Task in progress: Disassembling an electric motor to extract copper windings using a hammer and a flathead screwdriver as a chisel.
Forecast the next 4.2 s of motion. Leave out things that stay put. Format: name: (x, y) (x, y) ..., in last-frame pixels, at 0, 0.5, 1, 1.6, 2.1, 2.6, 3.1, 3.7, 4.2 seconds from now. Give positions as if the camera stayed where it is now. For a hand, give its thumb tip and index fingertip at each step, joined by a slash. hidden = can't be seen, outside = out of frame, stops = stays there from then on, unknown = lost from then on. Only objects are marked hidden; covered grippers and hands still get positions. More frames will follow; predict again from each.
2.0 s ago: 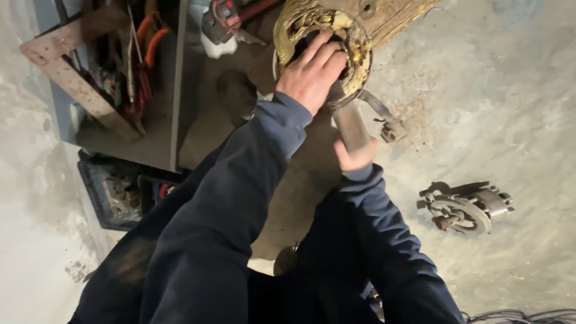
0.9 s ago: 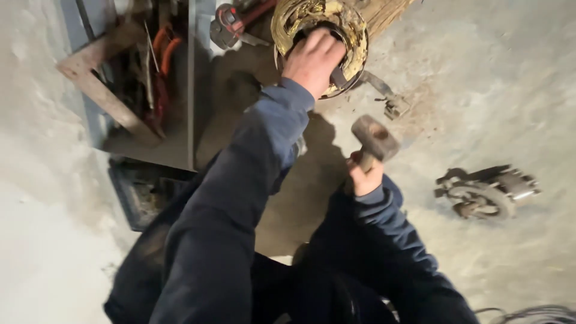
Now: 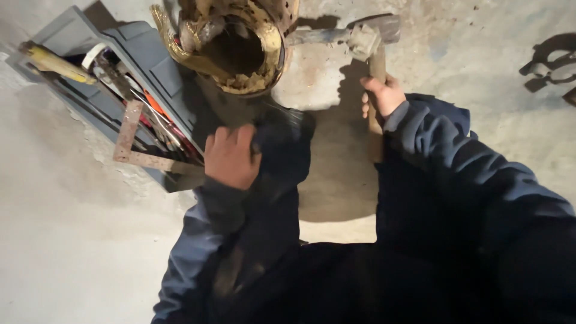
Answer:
wooden-handled club hammer: (378, 67) (379, 67) (410, 41) (370, 52) stops
motor stator housing with copper windings: (238, 45) (238, 45) (238, 45) (238, 45) (238, 45) (238, 45) (238, 45) (205, 30) (205, 48)
flathead screwdriver used as a chisel: (255, 146) (256, 140) (259, 132) (302, 205) (343, 273) (340, 277) (334, 269) (342, 259) (339, 267)
left hand: (256, 150)/(253, 131) (258, 84)/(263, 65) (264, 128)/(260, 115) (332, 267)/(325, 259) (415, 309)/(405, 295) (396, 322)/(396, 291) (385, 322)/(390, 289) (391, 311)/(391, 283) outside/(381, 297)
right hand: (364, 80)/(365, 83) (364, 81)/(365, 79) (400, 56)/(402, 49) (389, 67)/(391, 63) (336, 147)/(332, 143) (343, 97)/(345, 87) (322, 114)/(322, 102) (241, 69)/(240, 64) (242, 84)/(239, 74)

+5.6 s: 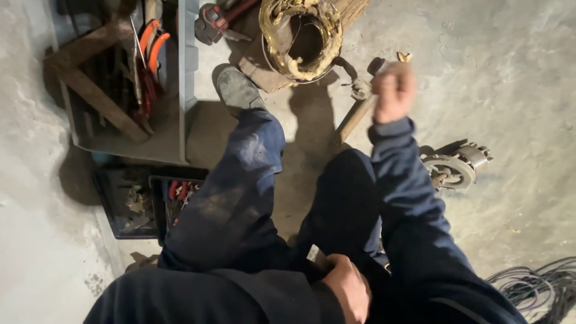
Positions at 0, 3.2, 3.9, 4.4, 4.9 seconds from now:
wooden-handled club hammer: (365, 102) (365, 102) (365, 102) (365, 102) (388, 103)
motor stator housing with copper windings: (302, 40) (303, 46) (315, 50) (315, 50) (314, 57)
flathead screwdriver used as a chisel: (319, 257) hidden hidden (343, 86) (338, 65)
small yellowish insulation scrap: (404, 57) (413, 68) stops
right hand: (384, 75)/(383, 75) (312, 92)/(322, 62) (329, 116)/(342, 89) (391, 105)/(392, 102) (375, 109)/(391, 102)

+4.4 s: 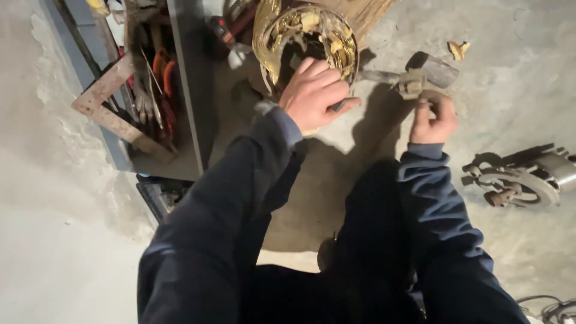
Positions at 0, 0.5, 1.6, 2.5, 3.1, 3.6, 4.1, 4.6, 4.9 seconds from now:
wooden-handled club hammer: (417, 95) (418, 97) (414, 154) (375, 144) (365, 136) (433, 137) (415, 151) stops
motor stator housing with copper windings: (309, 54) (309, 64) (306, 61) (306, 60) (296, 56) (299, 61) (299, 61) (261, 66) (271, 107)
flathead screwdriver used as a chisel: (338, 104) (334, 76) (332, 88) (332, 82) (322, 76) (247, 112) (230, 103) (217, 96) (216, 93)
left hand: (357, 104)/(336, 99) (336, 91)/(348, 74) (330, 81)/(346, 42) (323, 69)/(336, 36) (315, 62)/(325, 24) (266, 118)/(272, 111) (261, 115)/(227, 63) (250, 109)/(219, 59) (237, 101)/(231, 68)
right hand: (421, 101)/(423, 96) (404, 102)/(427, 92) (371, 156)/(393, 141) (353, 143)/(362, 136) (343, 146)/(349, 138) (426, 137)/(421, 132) (339, 123)/(358, 82) (274, 119)/(290, 49) (279, 141)/(299, 115)

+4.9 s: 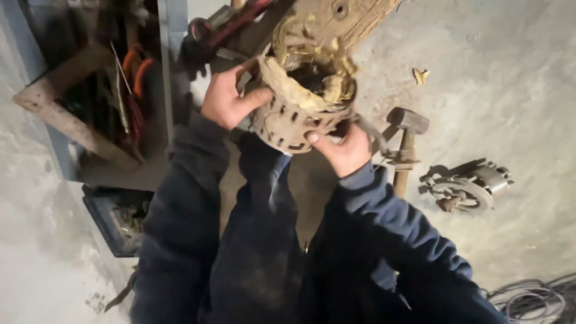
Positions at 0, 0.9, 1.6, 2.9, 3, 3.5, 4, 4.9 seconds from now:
motor stator housing with copper windings: (303, 97) (322, 85) (334, 84) (320, 97) (316, 100) (317, 94) (310, 94) (294, 92)
flathead screwdriver used as a chisel: (245, 81) hidden (328, 66) (324, 84) (320, 86) (323, 79) (329, 89) (325, 75)
left hand: (270, 90)/(262, 55) (312, 85)/(338, 53) (319, 71)/(332, 57) (319, 86)/(328, 74) (315, 87)/(324, 78) (327, 84)/(327, 75) (333, 94)/(338, 82) (327, 78)/(330, 74)
right hand: (310, 133)/(325, 108) (312, 163)/(328, 127) (456, 91)/(463, 84) (438, 113)/(438, 111) (445, 110)/(448, 103) (447, 103)/(465, 88) (396, 148)/(421, 142) (409, 145)/(416, 140)

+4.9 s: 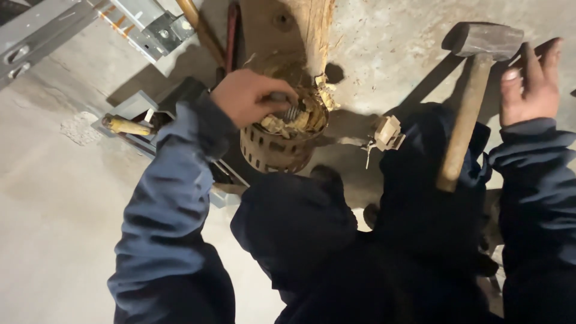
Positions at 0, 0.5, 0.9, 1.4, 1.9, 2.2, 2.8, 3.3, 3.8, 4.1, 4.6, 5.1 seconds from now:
wooden-handled club hammer: (473, 95) (472, 89) (434, 106) (407, 102) (357, 124) (380, 132) (418, 218) (510, 233) (491, 189) (330, 118) (405, 121) (401, 108)
flathead screwdriver used as a chisel: (286, 104) (287, 106) (286, 104) (284, 108) (281, 99) (286, 98) (288, 90) (286, 90) (284, 85) (282, 78) (268, 62) (274, 87)
left hand: (288, 107)/(294, 96) (289, 109)/(295, 94) (292, 110)/(296, 97) (290, 107)/(297, 97) (291, 109)/(299, 94) (293, 105)/(293, 87) (294, 104)/(297, 94) (289, 103)/(295, 91) (287, 98)/(293, 86) (285, 98)/(291, 84) (279, 77)/(278, 51) (281, 84)/(268, 73)
right hand: (498, 76)/(530, 45) (455, 106)/(456, 90) (431, 148)/(438, 106) (413, 141)/(419, 110) (373, 142)/(370, 122) (393, 141)/(397, 117) (478, 178)/(432, 168) (449, 166)/(423, 138) (422, 125)/(432, 134) (356, 122)/(359, 115) (403, 143)/(405, 147) (396, 145)/(397, 147)

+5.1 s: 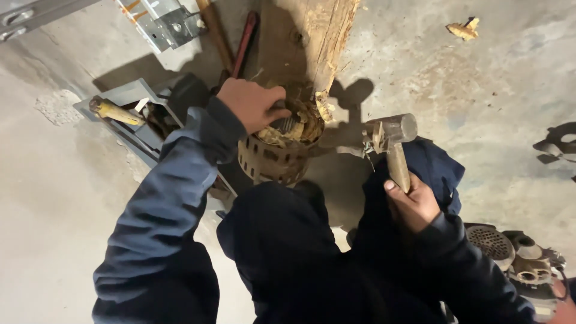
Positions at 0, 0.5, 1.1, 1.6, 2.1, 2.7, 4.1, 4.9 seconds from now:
wooden-handled club hammer: (396, 153) (395, 154) (436, 157) (359, 112) (403, 94) outside (391, 124) (335, 84)
flathead screwdriver used as a chisel: (281, 115) (285, 117) (287, 108) (290, 94) (287, 92) (289, 83) (283, 72) (286, 57)
left hand: (288, 113)/(277, 101) (291, 113)/(276, 102) (292, 116)/(297, 108) (294, 111)/(298, 99) (294, 105)/(295, 93) (296, 98)/(295, 82) (290, 88)/(292, 71) (287, 71)/(289, 56)
right hand: (388, 184)/(388, 185) (386, 185)/(386, 187) (421, 203)/(423, 174) (363, 157)/(368, 153) (408, 155)/(407, 170) (477, 158)/(443, 184) (395, 169)/(401, 156) (330, 135)/(336, 128)

